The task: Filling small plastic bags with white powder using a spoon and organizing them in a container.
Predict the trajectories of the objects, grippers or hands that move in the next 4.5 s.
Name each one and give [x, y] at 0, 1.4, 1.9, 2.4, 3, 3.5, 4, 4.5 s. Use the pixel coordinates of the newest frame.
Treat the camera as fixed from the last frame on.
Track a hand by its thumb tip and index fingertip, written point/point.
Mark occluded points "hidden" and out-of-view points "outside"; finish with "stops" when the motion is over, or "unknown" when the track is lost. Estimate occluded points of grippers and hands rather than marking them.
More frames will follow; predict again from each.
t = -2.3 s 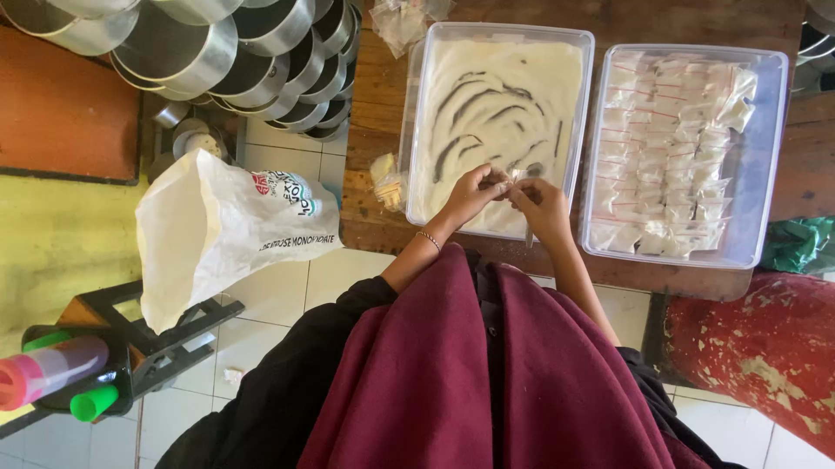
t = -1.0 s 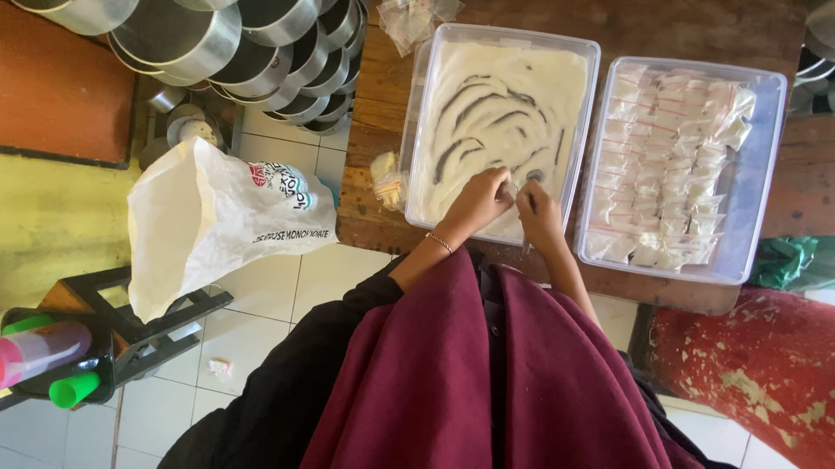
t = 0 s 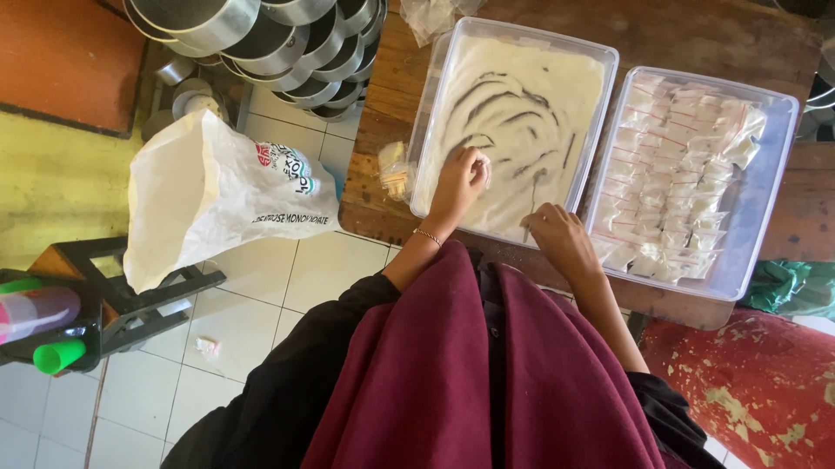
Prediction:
metal spoon: [532, 206] [527, 202] [532, 173] [512, 159] [514, 154] [523, 179] [534, 194] [546, 193]
small clear zip bag: [484, 171] [460, 173] [479, 185] [494, 167] [486, 165] [458, 159] [449, 163] [462, 170]
left hand: [482, 166]/[483, 163] [464, 174]/[462, 171] [478, 179]/[479, 175] [489, 170]/[489, 165] [488, 167]/[484, 162] [458, 157]/[454, 154] [446, 163]/[441, 158] [462, 171]/[459, 165]
right hand: [531, 224]/[531, 224] [563, 192]/[550, 195] [570, 161]/[554, 167] [510, 151]/[517, 152] [514, 151]/[515, 147] [551, 174]/[540, 176] [565, 185]/[549, 189] [595, 185]/[575, 188]

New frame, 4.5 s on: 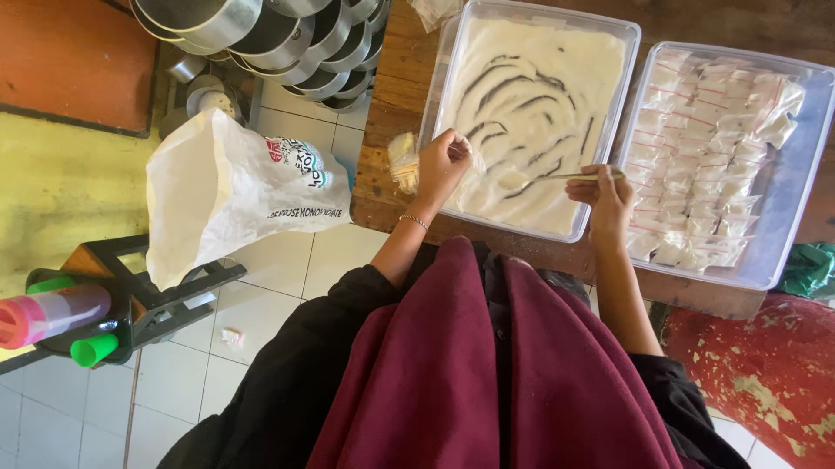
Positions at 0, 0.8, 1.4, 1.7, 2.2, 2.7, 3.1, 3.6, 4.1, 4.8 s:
metal spoon: [558, 177] [541, 145] [525, 137] [534, 175] [516, 212] stops
small clear zip bag: [471, 156] [495, 156] [506, 142] [488, 144] [507, 155] [512, 162] [494, 171] [482, 178] [491, 179] [550, 180]
left hand: [471, 157]/[467, 150] [496, 154]/[493, 148] [503, 140]/[496, 137] [480, 132]/[474, 141] [498, 138]/[499, 140] [509, 151]/[507, 141] [493, 159]/[494, 151] [474, 167]/[480, 157] [484, 158]/[486, 157] [552, 165]/[552, 163]
right hand: [610, 167]/[589, 170] [573, 132]/[561, 139] [533, 142]/[533, 137] [530, 197]/[536, 195] [521, 188]/[533, 172] [529, 154]/[529, 152] [507, 159]/[507, 156] [490, 164]/[495, 164] [507, 158]/[509, 164] [544, 188]/[556, 189]

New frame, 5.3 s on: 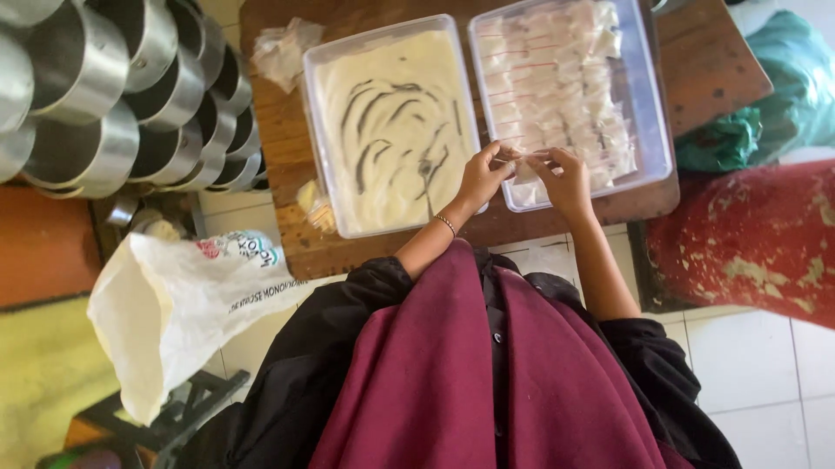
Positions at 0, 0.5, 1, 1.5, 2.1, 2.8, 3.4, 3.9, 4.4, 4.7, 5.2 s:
small clear zip bag: hidden hidden hidden hidden hidden hidden hidden hidden [337, 223] [337, 213] [328, 203]
pack of empty plastic bags: [316, 206] [316, 206] [316, 206] [316, 206] [316, 206] [332, 228] [335, 229] [340, 225] [350, 225] [349, 223] [328, 220]
left hand: [520, 166]/[517, 153] [526, 160]/[519, 157] [518, 162]/[520, 149] [446, 168]/[443, 162] [316, 250]/[314, 245] [328, 250]/[328, 244] [333, 248]/[319, 239] [331, 240]/[324, 234] [333, 232]/[332, 229] [342, 235]/[338, 232] [331, 211]/[327, 205]
right hand: [526, 160]/[532, 158] [537, 155]/[537, 152] [533, 176]/[533, 160] [469, 147]/[465, 139] [338, 214]/[332, 209] [334, 223]/[320, 216] [333, 223]/[311, 211] [335, 222]/[321, 211] [334, 218]/[330, 210] [334, 198]/[331, 198] [333, 190]/[328, 187]

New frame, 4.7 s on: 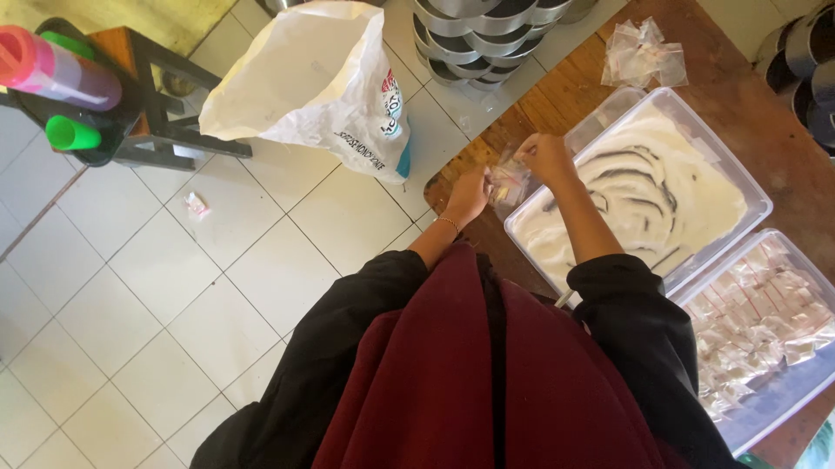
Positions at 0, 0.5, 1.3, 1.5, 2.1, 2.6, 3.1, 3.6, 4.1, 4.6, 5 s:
metal spoon: [566, 296] [566, 296] [566, 296] [566, 296] [566, 296] [566, 296] [566, 296] [632, 273] [701, 259] [661, 208] [668, 219]
small clear zip bag: [509, 171] [530, 164] [605, 233] [611, 243] [604, 256] [604, 257] [592, 220] [593, 202] [593, 196] [592, 183] [595, 177]
pack of empty plastic bags: [506, 188] [507, 169] stops
left hand: [490, 188]/[490, 182] [522, 171]/[523, 163] [608, 232]/[607, 228] [611, 247]/[610, 242] [603, 260]/[603, 254] [601, 256]/[621, 249] [591, 222]/[594, 221] [592, 205]/[599, 202] [593, 199]/[600, 192] [593, 185]/[599, 182] [595, 179]/[602, 172]
right hand: [522, 159]/[520, 156] [550, 164]/[548, 156] [601, 246]/[618, 234] [603, 258]/[618, 250] [606, 267]/[608, 265] [603, 269]/[604, 270] [591, 296]/[578, 280] [627, 269]/[628, 274] [709, 266]/[715, 256] [686, 218]/[679, 206] [703, 232]/[686, 218]

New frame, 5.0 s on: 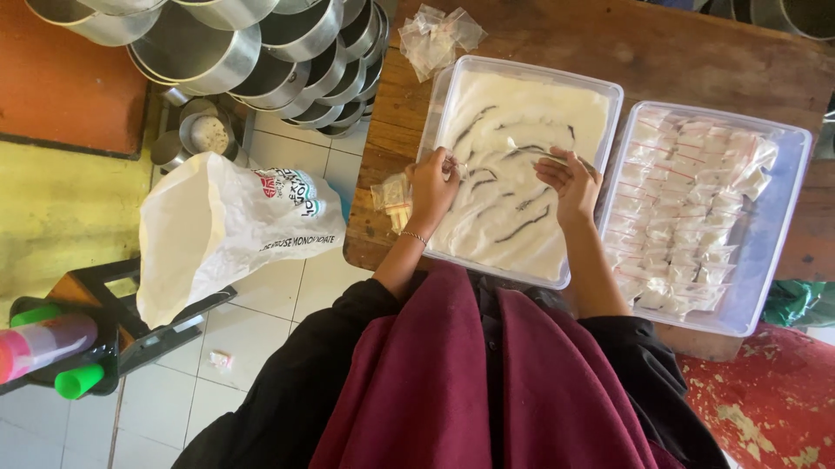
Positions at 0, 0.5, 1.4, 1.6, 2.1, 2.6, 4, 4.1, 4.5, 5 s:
metal spoon: [548, 155] [553, 168] [508, 160] [518, 163] [597, 159] [571, 133] [548, 157] [545, 158] [509, 153] [542, 196]
small clear zip bag: [455, 169] [483, 162] [493, 155] [489, 160] [467, 166] [461, 168] [491, 155] [493, 156] [502, 156] [488, 164]
left hand: [458, 170]/[456, 163] [483, 158]/[481, 152] [495, 160]/[494, 155] [491, 159]/[490, 155] [470, 168]/[467, 163] [466, 171]/[461, 166] [491, 160]/[491, 156] [491, 160]/[492, 156] [496, 159]/[495, 155] [484, 158]/[485, 158]
right hand: [573, 153]/[556, 148] [592, 165]/[571, 166] [511, 152]/[510, 163] [520, 153]/[524, 153] [601, 160]/[592, 165] [603, 139]/[583, 136] [600, 135]/[577, 157] [589, 130]/[568, 156] [511, 149]/[516, 159] [548, 201]/[550, 201]

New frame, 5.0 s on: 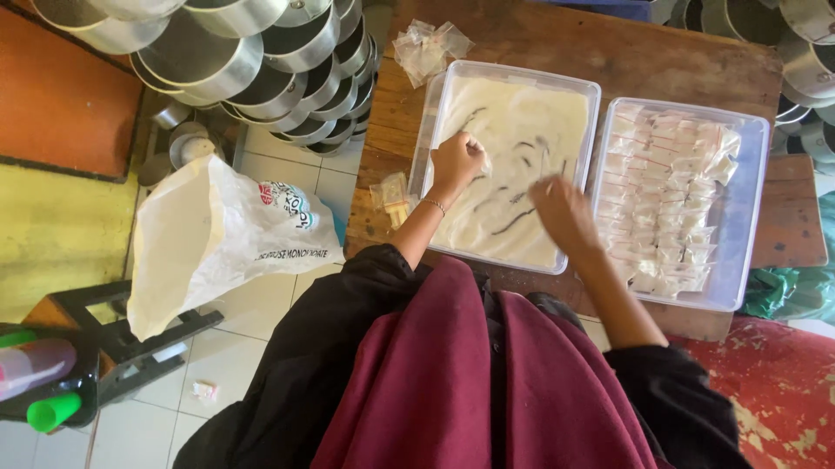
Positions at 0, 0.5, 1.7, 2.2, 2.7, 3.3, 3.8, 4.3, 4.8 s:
metal spoon: [535, 188] [525, 231] [527, 225] [527, 225] [527, 225] [527, 225] hidden hidden hidden
small clear zip bag: [481, 160] [493, 165] [517, 194] [536, 201] [597, 217] [649, 184] [660, 136] [654, 127] [661, 130]
left hand: [478, 154]/[479, 155] [499, 161]/[491, 158] [516, 179]/[516, 178] [537, 184]/[537, 183] [597, 204]/[597, 201] [655, 174]/[653, 162] [650, 142]/[656, 127] [645, 155]/[660, 124] [651, 153]/[663, 121]
right hand: [541, 191]/[543, 191] [511, 262]/[522, 247] [532, 182]/[535, 181] [549, 189]/[548, 191] [612, 205]/[610, 207] [653, 181]/[654, 180] [669, 138]/[667, 136] [650, 134]/[654, 126] [662, 142]/[663, 129]

